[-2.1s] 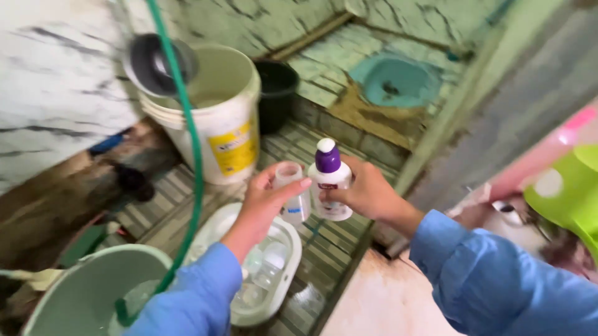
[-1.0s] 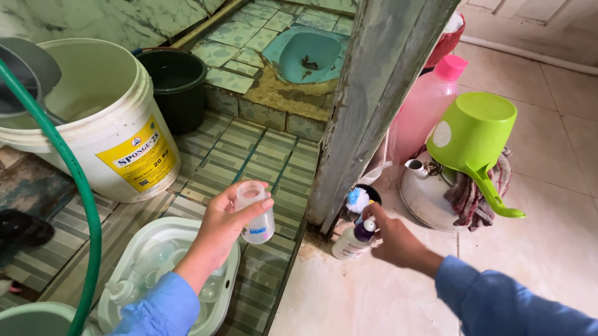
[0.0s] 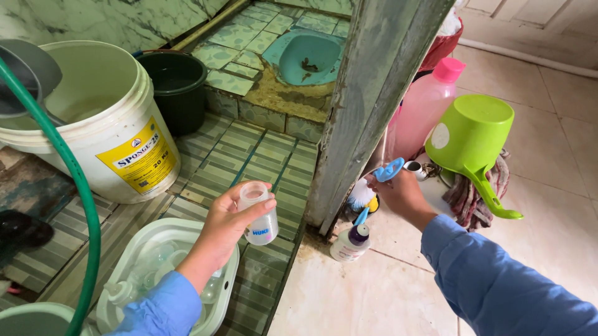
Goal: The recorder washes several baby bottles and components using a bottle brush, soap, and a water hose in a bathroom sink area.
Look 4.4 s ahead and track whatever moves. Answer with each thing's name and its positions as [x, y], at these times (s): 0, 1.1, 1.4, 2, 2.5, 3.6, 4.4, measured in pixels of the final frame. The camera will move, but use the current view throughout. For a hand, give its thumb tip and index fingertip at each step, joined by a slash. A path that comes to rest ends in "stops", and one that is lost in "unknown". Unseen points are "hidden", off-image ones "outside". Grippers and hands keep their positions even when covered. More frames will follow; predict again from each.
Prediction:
clear Huki baby bottle: [258, 214] [266, 210] [283, 196] [283, 194] [283, 192] [146, 179] outside
blue-handled bottle brush: [372, 185] [376, 169] [383, 164] [381, 156] [387, 152] [204, 90] outside
left hand: [270, 204]/[268, 189] [278, 204]/[278, 186] [295, 189]/[293, 170] [295, 186]/[294, 169] [295, 185]/[293, 167] [154, 159]/[153, 146] outside
right hand: [369, 179]/[373, 180] [370, 171]/[371, 171] [374, 162]/[375, 155] [362, 169]/[364, 159] [371, 165]/[381, 152] [216, 106]/[215, 101] outside

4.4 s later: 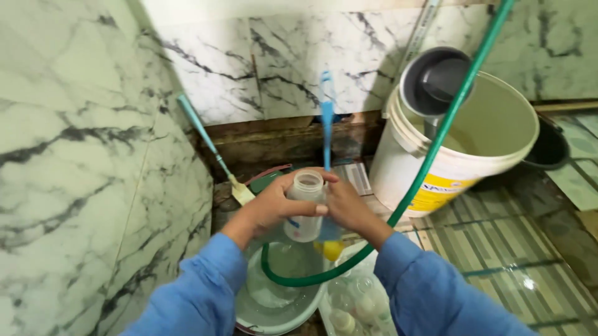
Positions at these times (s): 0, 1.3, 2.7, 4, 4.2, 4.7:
clear Huki baby bottle: [305, 205] [233, 199] [305, 226] [284, 227] [279, 226] [282, 220]
blue-handled bottle brush: [327, 163] [204, 168] [324, 174] [354, 199] [338, 208] [336, 224]
green water hose: [420, 175] [405, 174] [413, 182] stops
left hand: [322, 208]/[330, 176] [250, 198]/[235, 183] [315, 252]/[315, 207] [289, 244]/[284, 215] [290, 245]/[281, 213] [285, 234]/[279, 203]
right hand: [317, 187]/[309, 181] [421, 182]/[395, 168] [314, 201]/[299, 191] [370, 200]/[387, 200] [350, 214]/[371, 214] [364, 224]/[356, 213]

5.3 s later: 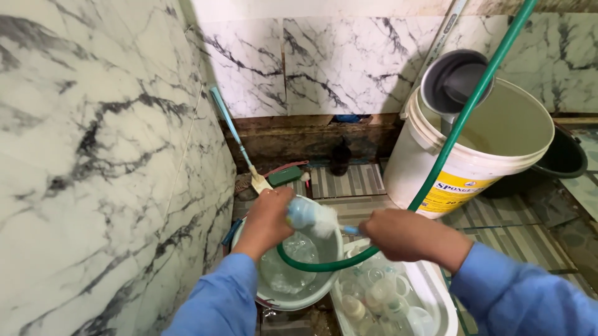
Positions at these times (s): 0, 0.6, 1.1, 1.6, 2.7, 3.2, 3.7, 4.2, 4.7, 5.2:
clear Huki baby bottle: [297, 214] [297, 200] [314, 192] [313, 204] [317, 222] [304, 232] [299, 220] [301, 212] [305, 220] [300, 206]
blue-handled bottle brush: [346, 229] [361, 166] [373, 165] [376, 178] [374, 194] [370, 216] [378, 198] [365, 205] [366, 215] [359, 209]
left hand: [294, 225]/[289, 203] [303, 226]/[289, 183] [321, 220]/[307, 177] [324, 223]/[306, 178] [326, 206]/[324, 217] [312, 202]/[322, 246] [301, 191]/[310, 223] [311, 187]/[314, 210] [308, 190]/[310, 228] [292, 161]/[299, 183]
right hand: [367, 242]/[372, 232] [385, 162]/[394, 159] [388, 167]/[383, 163] [387, 180]/[382, 175] [380, 192]/[388, 203] [381, 221]/[369, 209] [407, 205]/[389, 189] [382, 201]/[386, 222] [377, 232]/[368, 219] [364, 215]/[366, 209]

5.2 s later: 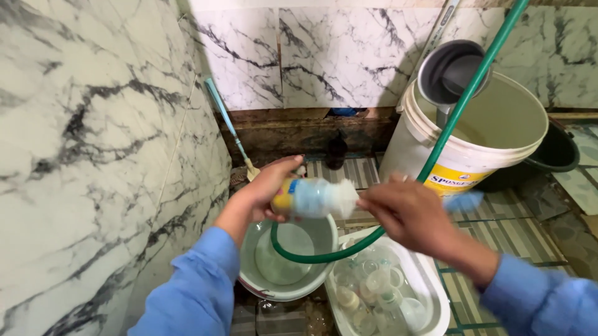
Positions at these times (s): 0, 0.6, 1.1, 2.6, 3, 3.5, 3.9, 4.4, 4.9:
clear Huki baby bottle: [301, 199] [325, 185] [320, 196] [263, 203] [248, 199] [262, 188] [256, 187] [252, 184] [248, 185]
blue-handled bottle brush: [360, 201] [370, 201] [366, 202] [268, 153] [240, 150] [251, 135] [242, 134] [244, 128] [242, 128]
green water hose: [428, 166] [428, 166] [428, 166] [419, 187] [407, 224] [412, 178] [411, 171] [414, 164] [428, 198]
left hand: [294, 154]/[300, 176] [322, 153]/[316, 164] [315, 175]/[317, 199] [281, 209]/[254, 188] [266, 200]/[237, 187] [278, 189]/[253, 175] [272, 187]/[249, 174] [267, 184]/[245, 167] [264, 185]/[242, 167]
right hand: [364, 207]/[366, 200] [364, 213]/[368, 213] [362, 206]/[366, 218] [314, 268]/[296, 250] [328, 225]/[321, 208] [416, 187]/[403, 166] [421, 178]/[406, 160] [428, 169]/[412, 156] [361, 209]/[355, 204]

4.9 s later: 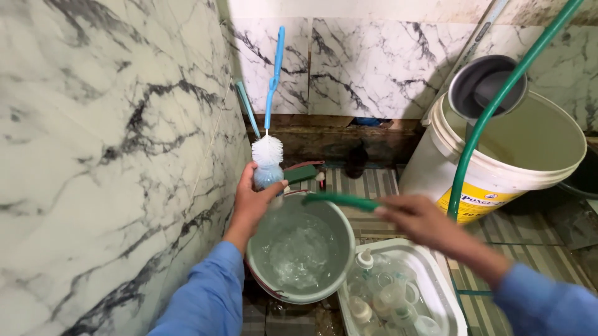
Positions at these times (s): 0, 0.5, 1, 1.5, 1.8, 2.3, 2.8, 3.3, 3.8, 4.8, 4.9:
clear Huki baby bottle: [269, 181] [288, 172] [328, 162] [341, 142] [333, 158] [346, 158] [350, 177] [354, 189] [380, 204] [450, 212] [440, 220]
blue-handled bottle brush: [267, 125] [295, 116] [357, 113] [385, 80] [367, 112] [390, 98] [385, 140] [414, 150] [448, 167] [535, 206] [503, 224]
green water hose: [454, 205] [473, 178] stops
left hand: [285, 182]/[264, 163] [303, 177]/[283, 155] [345, 171]/[329, 138] [358, 158]/[340, 136] [351, 173]/[335, 143] [358, 186]/[341, 159] [358, 189]/[345, 162] [358, 211]/[350, 186] [384, 225]/[380, 191] [446, 241]/[446, 206] [442, 239]/[437, 206]
right hand: [380, 213]/[373, 208] [371, 154]/[383, 125] [365, 91]/[357, 97] [390, 64]/[375, 83] [390, 77]/[377, 88] [388, 96]/[378, 103] [409, 107]/[399, 118] [412, 142]/[407, 149] [468, 144]/[499, 116] [514, 217]/[519, 213] [517, 215]/[519, 214]

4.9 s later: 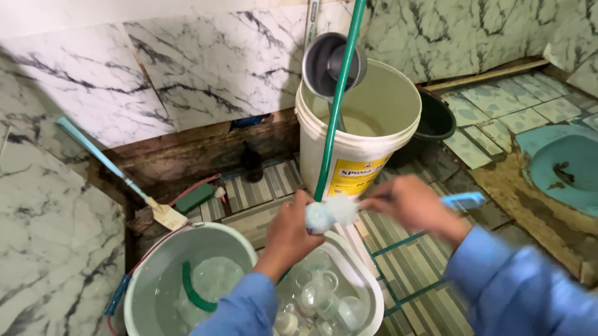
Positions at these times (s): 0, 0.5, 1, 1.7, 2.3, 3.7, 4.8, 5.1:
clear Huki baby bottle: [319, 217] [321, 210] [308, 211] [291, 216] [279, 209] [219, 235] [241, 224] [246, 223]
blue-handled bottle brush: [366, 204] [374, 195] [349, 216] [355, 193] [347, 189] [310, 274] [340, 259] [343, 259]
clear baby bottle: hidden hidden hidden hidden hidden [314, 295] [331, 287] [342, 311]
left hand: [324, 235]/[312, 204] [323, 233]/[309, 204] [309, 228]/[306, 195] [302, 236]/[283, 206] [293, 226]/[270, 208] [234, 239]/[222, 217] [259, 238]/[248, 213] [264, 237]/[252, 210]
right hand: [374, 193]/[376, 190] [369, 203]/[370, 204] [350, 209]/[359, 215] [353, 199]/[351, 192] [348, 191]/[343, 187] [313, 273]/[297, 268] [347, 266]/[339, 252] [337, 268]/[338, 279]

